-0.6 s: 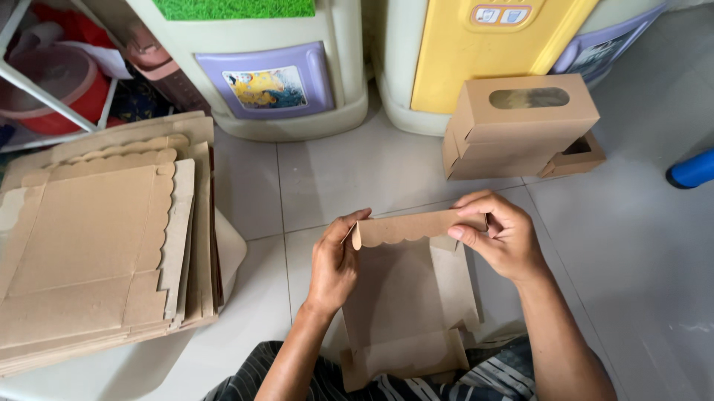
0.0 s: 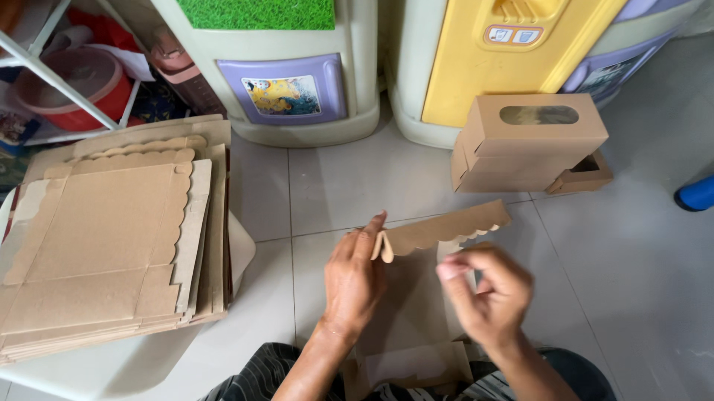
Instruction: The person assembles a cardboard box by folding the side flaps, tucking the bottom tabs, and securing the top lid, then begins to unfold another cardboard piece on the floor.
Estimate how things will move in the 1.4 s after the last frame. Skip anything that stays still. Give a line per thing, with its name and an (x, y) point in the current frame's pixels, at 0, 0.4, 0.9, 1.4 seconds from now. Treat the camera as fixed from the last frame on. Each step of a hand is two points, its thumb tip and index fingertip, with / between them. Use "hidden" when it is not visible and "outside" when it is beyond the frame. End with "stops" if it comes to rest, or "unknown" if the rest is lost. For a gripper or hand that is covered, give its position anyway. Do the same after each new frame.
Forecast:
left hand: (365, 253)/(381, 216) (384, 262)/(395, 215) (399, 257)/(398, 237) (401, 260)/(413, 245)
right hand: (449, 262)/(451, 261) (428, 270)/(433, 260) (435, 259)/(431, 258) (439, 263)/(441, 273)

